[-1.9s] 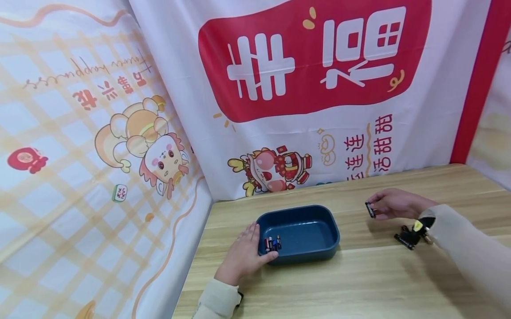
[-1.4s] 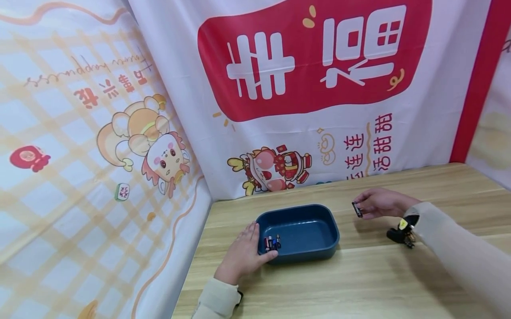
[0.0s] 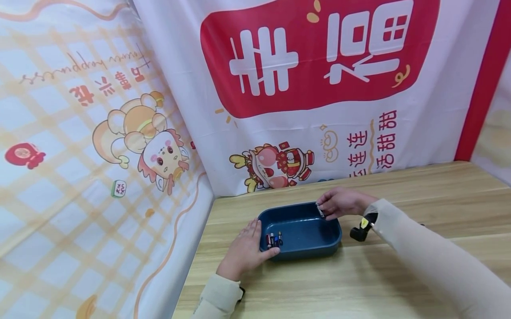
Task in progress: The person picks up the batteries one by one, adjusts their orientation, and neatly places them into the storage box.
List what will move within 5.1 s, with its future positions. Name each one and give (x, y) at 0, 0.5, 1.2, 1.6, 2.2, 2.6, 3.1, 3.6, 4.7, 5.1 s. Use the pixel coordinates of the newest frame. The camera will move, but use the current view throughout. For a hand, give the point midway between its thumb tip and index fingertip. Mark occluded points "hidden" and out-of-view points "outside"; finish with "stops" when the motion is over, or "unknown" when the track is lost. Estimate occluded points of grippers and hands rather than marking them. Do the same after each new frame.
black battery: (320, 210) (313, 213) (302, 224) (296, 227) (292, 238) (289, 239) stops
right hand: (315, 205) (308, 209) (296, 219) (290, 223) (285, 229) (284, 232) (283, 233) (282, 234) (290, 226) (301, 214)

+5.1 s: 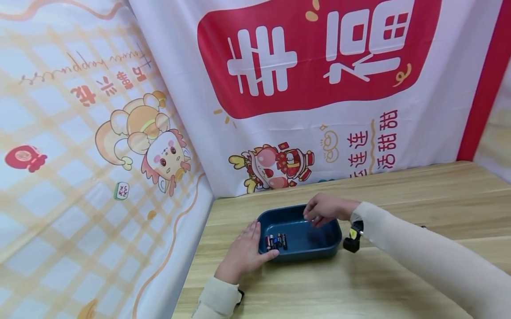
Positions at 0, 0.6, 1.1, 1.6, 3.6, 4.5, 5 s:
black and copper battery: (428, 234) (428, 234) (428, 234) (428, 234) hidden (426, 231) (414, 224)
right hand: (300, 216) (336, 207) (367, 208) (393, 210) unknown

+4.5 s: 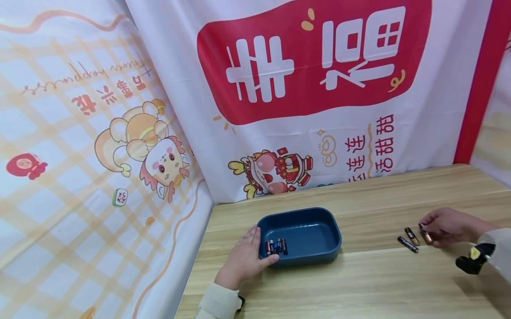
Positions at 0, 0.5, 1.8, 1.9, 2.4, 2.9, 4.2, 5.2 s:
black and copper battery: (425, 233) (413, 227) (361, 220) (356, 218) (334, 218) (318, 225) (298, 237) (293, 245)
right hand: (417, 230) (405, 223) (354, 213) (349, 212) (328, 211) (311, 218) (291, 231) (287, 238)

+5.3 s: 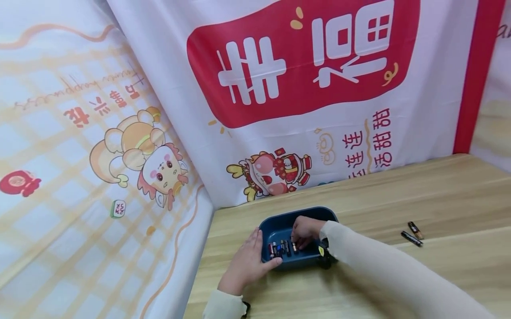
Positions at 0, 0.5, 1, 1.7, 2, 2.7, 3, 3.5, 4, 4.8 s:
right hand: (288, 239) (286, 240) (285, 239) (295, 234) (303, 227) (335, 217) (352, 213) (384, 212) (405, 220) (407, 227)

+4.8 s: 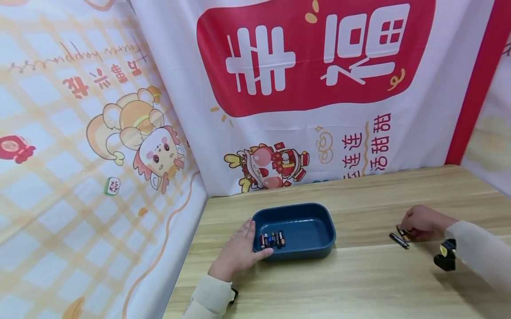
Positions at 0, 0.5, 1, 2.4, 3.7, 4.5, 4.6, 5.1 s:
black and copper battery: (403, 234) (401, 236) (401, 231) (368, 209) (332, 212) (315, 217) (312, 218) (305, 225)
right hand: (397, 230) (392, 228) (394, 226) (360, 205) (325, 205) (308, 211) (306, 211) (299, 219)

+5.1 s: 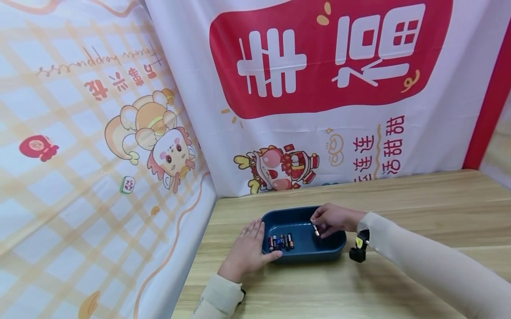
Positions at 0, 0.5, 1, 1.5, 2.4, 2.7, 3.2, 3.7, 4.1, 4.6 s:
black and copper battery: (315, 228) (310, 232) (303, 238) (300, 242) (295, 245) stops
right hand: (308, 221) (303, 226) (297, 231) (293, 234) (289, 236) (289, 237) (289, 237) (293, 231) (301, 221) (323, 215)

